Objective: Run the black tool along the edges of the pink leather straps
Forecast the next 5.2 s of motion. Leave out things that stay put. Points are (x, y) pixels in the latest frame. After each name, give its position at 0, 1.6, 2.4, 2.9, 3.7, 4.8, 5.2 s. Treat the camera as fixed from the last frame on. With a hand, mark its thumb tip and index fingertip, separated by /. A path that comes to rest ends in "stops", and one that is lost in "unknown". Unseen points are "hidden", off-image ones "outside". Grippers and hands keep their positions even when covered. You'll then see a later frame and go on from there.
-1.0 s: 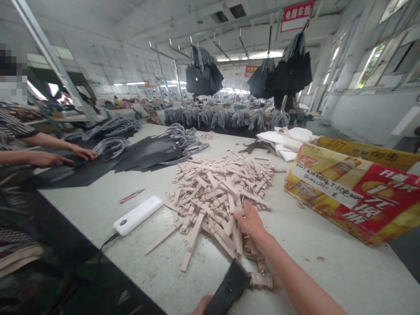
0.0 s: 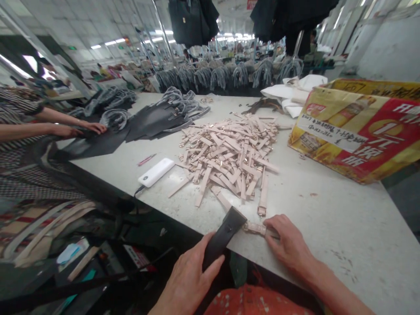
black electric trimmer: (223, 236) (241, 249) (251, 238) (244, 239) (238, 228) (227, 221) (230, 247)
pink leather strap with buckle: (264, 231) (276, 240) (278, 236) (274, 236) (266, 231) (264, 232) (269, 238)
left hand: (220, 257)/(219, 236) (235, 270)/(236, 245) (249, 255)/(243, 249) (241, 256)/(236, 250) (237, 246)/(230, 241) (227, 238)/(223, 232) (226, 271)/(224, 254)
right hand: (269, 235)/(264, 229) (261, 186)/(259, 180) (266, 235)/(268, 236) (267, 235)/(270, 237) (267, 235)/(269, 232) (273, 231)/(265, 232) (271, 243)/(267, 239)

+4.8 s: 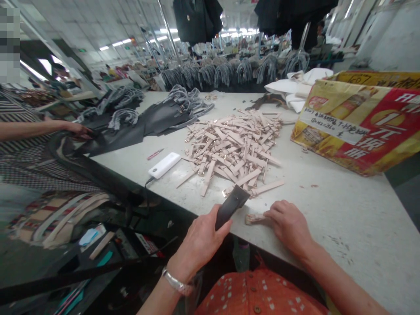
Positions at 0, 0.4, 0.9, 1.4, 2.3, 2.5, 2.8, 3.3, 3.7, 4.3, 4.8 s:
black electric trimmer: (230, 207) (233, 230) (233, 223) (239, 215) (233, 220) (236, 222) (241, 210) (235, 219) (234, 216) (237, 222) (240, 222)
left hand: (229, 221)/(226, 217) (229, 249)/(227, 236) (228, 239)/(226, 231) (235, 227)/(231, 224) (231, 236)/(225, 231) (234, 238)/(228, 232) (238, 226)/(230, 224) (230, 233)/(226, 229) (227, 228)/(223, 226) (230, 234)/(227, 228) (234, 234)/(229, 229)
right hand: (273, 218)/(266, 219) (271, 228)/(267, 225) (263, 223)/(261, 225) (263, 217)/(265, 222) (268, 220)/(266, 219) (269, 223)/(266, 219) (268, 223)/(266, 220) (268, 222)/(265, 220) (271, 225)/(265, 219) stops

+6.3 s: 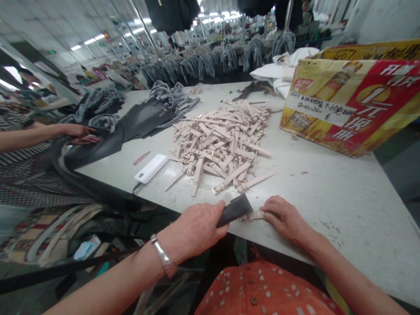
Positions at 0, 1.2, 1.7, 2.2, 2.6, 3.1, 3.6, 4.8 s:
black electric trimmer: (232, 212) (237, 223) (228, 212) (230, 220) (211, 218) (216, 219) (222, 226) (213, 227)
pink leather strap with buckle: (260, 216) (261, 215) (258, 216) (262, 216) (325, 183) (337, 187) stops
pink leather strap with buckle: (257, 180) (257, 180) (257, 180) (257, 180) (257, 180) (253, 186) (265, 213) (260, 220)
left hand: (225, 224)/(221, 218) (230, 238)/(227, 228) (219, 229)/(216, 225) (222, 236)/(220, 231) (205, 235)/(203, 227) (208, 239)/(206, 230) (214, 244)/(213, 237) (203, 248)/(203, 237)
right hand: (265, 215)/(260, 215) (266, 215)/(260, 214) (266, 219)/(261, 215) (267, 217)/(262, 213) (324, 187)/(323, 178) (247, 192)/(244, 185) (261, 215)/(257, 212) (255, 221)/(247, 218)

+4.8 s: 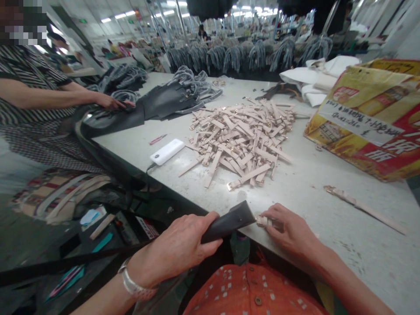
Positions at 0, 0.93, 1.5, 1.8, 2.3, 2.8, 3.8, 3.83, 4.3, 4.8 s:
black electric trimmer: (228, 222) (252, 224) (255, 227) (254, 228) (248, 224) (252, 224) (248, 224) stops
pink leather strap with buckle: (274, 225) (282, 224) (287, 228) (291, 229) (282, 226) stops
left hand: (217, 242)/(216, 231) (244, 238)/(239, 227) (248, 241)/(243, 232) (247, 242)/(243, 231) (239, 240)/(235, 230) (242, 235)/(239, 229) (236, 234)/(235, 229) (236, 235)/(235, 229) (239, 234)/(237, 228) (235, 235)/(233, 231)
right hand: (269, 225)/(260, 221) (279, 226)/(271, 222) (291, 232)/(280, 225) (292, 235)/(282, 224) (276, 226)/(272, 225) (279, 223)/(282, 229) (278, 227)/(271, 220) (278, 228)/(270, 221) (275, 226)/(271, 220) (275, 227)/(271, 228)

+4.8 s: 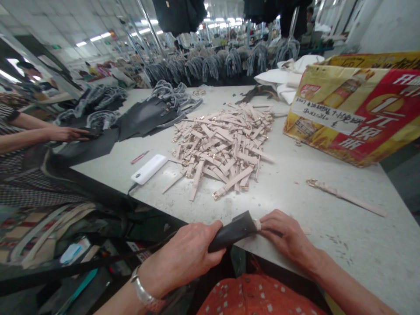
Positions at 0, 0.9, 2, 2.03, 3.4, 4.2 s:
black electric trimmer: (232, 232) (234, 237) (252, 229) (252, 228) (248, 224) (234, 217)
left hand: (219, 250)/(219, 245) (221, 253)/(221, 249) (239, 242)/(237, 237) (239, 242)/(238, 236) (237, 236)/(235, 230) (225, 231)/(221, 228)
right hand: (262, 232)/(259, 234) (264, 227)/(261, 231) (271, 218)/(267, 220) (272, 218)/(267, 219) (271, 227)/(265, 226) (272, 227)/(265, 225)

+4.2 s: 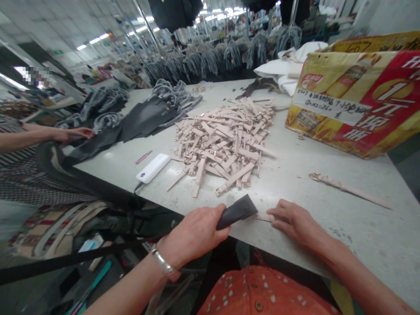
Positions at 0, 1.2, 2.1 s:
black electric trimmer: (236, 213) (209, 214) (268, 204)
pink leather strap with buckle: (268, 217) (301, 190) (307, 211)
left hand: (227, 226)/(224, 223) (206, 229)/(205, 224) (262, 220)/(257, 208)
right hand: (274, 222)/(268, 220) (315, 198)/(310, 189) (310, 218)/(304, 208)

